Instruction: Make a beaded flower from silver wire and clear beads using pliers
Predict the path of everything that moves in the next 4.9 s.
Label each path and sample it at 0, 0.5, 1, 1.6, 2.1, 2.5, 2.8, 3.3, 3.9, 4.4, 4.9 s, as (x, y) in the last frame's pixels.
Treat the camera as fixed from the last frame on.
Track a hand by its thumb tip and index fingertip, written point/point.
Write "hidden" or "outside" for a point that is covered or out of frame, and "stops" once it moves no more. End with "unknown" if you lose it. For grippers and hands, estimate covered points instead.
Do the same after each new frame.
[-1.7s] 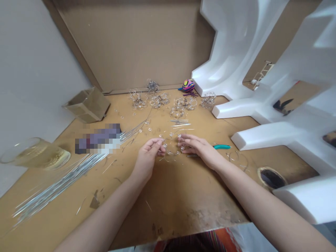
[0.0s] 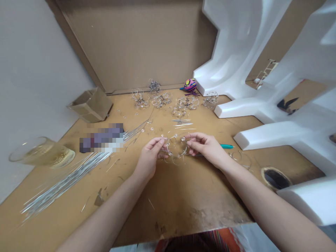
left hand: (165, 141)/(167, 140) (166, 141)/(167, 140) (165, 141)/(167, 140) (164, 139)/(167, 145) (169, 143)/(168, 141) (166, 144)/(166, 141) (166, 145)/(167, 140) (166, 148)/(169, 144) (169, 151)/(173, 147) stops
right hand: (187, 143)/(185, 138) (187, 143)/(187, 138) (187, 143)/(186, 138) (190, 139)/(189, 137) (190, 142)/(190, 144) (192, 148)/(188, 153) (192, 149)/(188, 155) (195, 150)/(190, 150) (185, 152)/(183, 141) (187, 142)/(189, 130) (184, 151)/(183, 144)

